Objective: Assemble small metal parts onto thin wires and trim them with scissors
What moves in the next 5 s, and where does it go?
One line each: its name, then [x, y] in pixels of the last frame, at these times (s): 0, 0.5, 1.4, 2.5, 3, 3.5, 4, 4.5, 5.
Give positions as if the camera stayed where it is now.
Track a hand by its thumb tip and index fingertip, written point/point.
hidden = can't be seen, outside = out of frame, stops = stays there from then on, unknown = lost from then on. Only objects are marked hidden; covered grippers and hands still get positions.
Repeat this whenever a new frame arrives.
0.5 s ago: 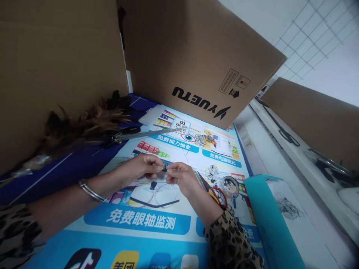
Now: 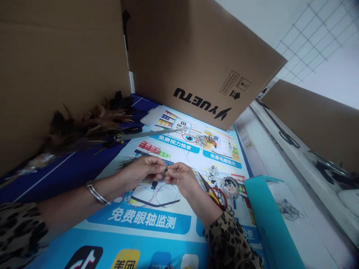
thin wire with small metal fittings: [166, 170] [166, 165] [157, 180] [166, 175] [160, 176] [164, 171] [168, 166] [175, 159] [174, 163]
left hand: [168, 167]/[164, 169] [163, 166]/[161, 167] [121, 190]/[119, 194] unknown
right hand: [167, 170]/[170, 169] [169, 168]/[169, 169] [171, 183]/[169, 186] [172, 186]/[172, 185] [162, 189]/[163, 184] [177, 169]/[181, 166] [175, 168]/[177, 166] [192, 154]/[192, 156] [188, 156]/[191, 154]

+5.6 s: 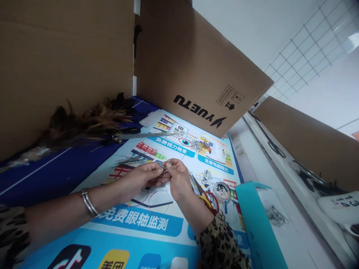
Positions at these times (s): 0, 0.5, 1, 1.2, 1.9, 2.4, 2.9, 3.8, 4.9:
thin wire with small metal fittings: [164, 168] [165, 170] [165, 171] [165, 169] [167, 175] [171, 176] [165, 176] [167, 173] [168, 176]
left hand: [165, 168]/[160, 174] [165, 168]/[159, 174] [167, 171]/[159, 178] [167, 172]/[159, 179] [168, 176]/[163, 185] [168, 181]/[163, 188] [167, 178]/[168, 186] [166, 179]/[169, 181] [164, 181]/[159, 188]
right hand: [167, 163]/[169, 162] [171, 163]/[172, 163] [170, 165]/[170, 166] [169, 165]/[170, 167] [173, 166]/[169, 170] [182, 160]/[175, 161] [168, 174]/[165, 174] [172, 166]/[171, 167] [176, 163]/[170, 165]

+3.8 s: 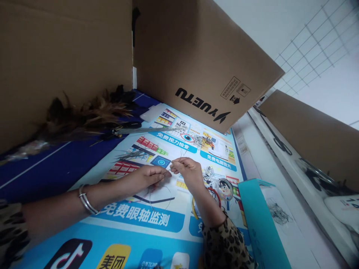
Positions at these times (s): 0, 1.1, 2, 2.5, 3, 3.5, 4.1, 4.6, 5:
thin wire with small metal fittings: [169, 169] [169, 172] [167, 169] [172, 171] [170, 172] [171, 173] [167, 173] [168, 177] [171, 179]
left hand: [167, 175]/[171, 178] [166, 177]/[161, 184] [167, 174]/[162, 183] [167, 179]/[173, 175] [166, 177]/[169, 179] [165, 174]/[170, 179] [164, 179]/[157, 187] [167, 182]/[158, 190] [167, 186]/[158, 192]
right hand: [174, 162]/[173, 163] [178, 160]/[172, 162] [171, 163]/[169, 160] [179, 158]/[175, 161] [176, 160]/[172, 164] [176, 161]/[173, 167] [168, 166]/[167, 171] [170, 167]/[171, 171] [174, 169]/[176, 173]

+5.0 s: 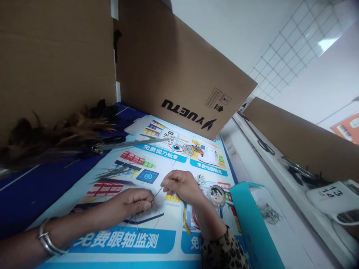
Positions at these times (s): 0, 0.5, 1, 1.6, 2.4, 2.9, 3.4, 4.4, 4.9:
red-handled scissors: [196, 213] [196, 213] [196, 213] [196, 213] [196, 213] [196, 213] [196, 213] [206, 203] [217, 208]
yellow-handled pliers: [186, 211] [186, 211] [186, 211] [186, 211] [186, 211] [186, 211] [171, 221] [172, 218] [172, 218]
left hand: [154, 201]/[144, 210] [154, 199]/[156, 200] [152, 197]/[148, 202] [152, 197]/[146, 203] [150, 198]/[143, 203] [148, 200]/[142, 207] [150, 203]/[148, 205] [150, 202]/[150, 201] [151, 202]/[151, 202]
right hand: [159, 181]/[163, 185] [155, 182]/[158, 186] [153, 186]/[155, 187] [157, 184]/[158, 186] [158, 185]/[160, 188] [201, 204]/[200, 206] [189, 220]/[191, 222] [200, 203]/[201, 192] [210, 206]/[207, 200]

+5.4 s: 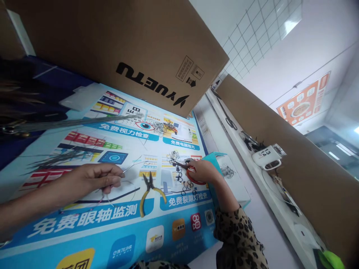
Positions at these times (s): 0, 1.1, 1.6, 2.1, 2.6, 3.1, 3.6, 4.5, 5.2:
thin wire with small metal fittings: [125, 172] [154, 174] [194, 181] [231, 187] [242, 182] [244, 182] [211, 155] [200, 165] [204, 167]
red-handled scissors: [189, 170] [197, 204] [269, 225] [291, 228] [283, 219] [285, 213] [268, 202] [254, 195] [254, 193]
left hand: [124, 178]/[123, 180] [153, 178]/[150, 181] [191, 187]/[187, 189] [226, 189]/[225, 192] [231, 182]/[236, 184] [231, 179]/[236, 183] [214, 154]/[210, 152] [205, 157]/[199, 156] [208, 163]/[202, 162]
right hand: [189, 173]/[189, 169] [164, 191]/[164, 181] [205, 196]/[195, 186] [226, 199]/[222, 194] [228, 199]/[226, 196] [228, 199]/[224, 197] [209, 189]/[204, 189] [199, 177]/[191, 175] [204, 176]/[196, 170]

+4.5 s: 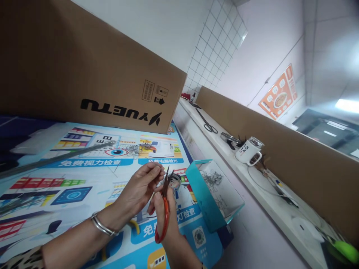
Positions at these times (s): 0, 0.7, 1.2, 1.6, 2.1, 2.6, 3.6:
thin wire with small metal fittings: [161, 178] [168, 179] [167, 177] [165, 175] [171, 181] [170, 179] [168, 176]
red-handled scissors: [164, 197] [172, 195] [172, 196] [169, 197] [186, 189] [183, 189] [183, 191]
left hand: [163, 168]/[160, 168] [168, 174]/[166, 174] unknown
right hand: [158, 192]/[154, 191] [167, 189]/[162, 184] [167, 190]/[163, 189] [162, 196]/[159, 193] [182, 182]/[179, 183] [179, 182]/[175, 185] [178, 185]/[174, 189]

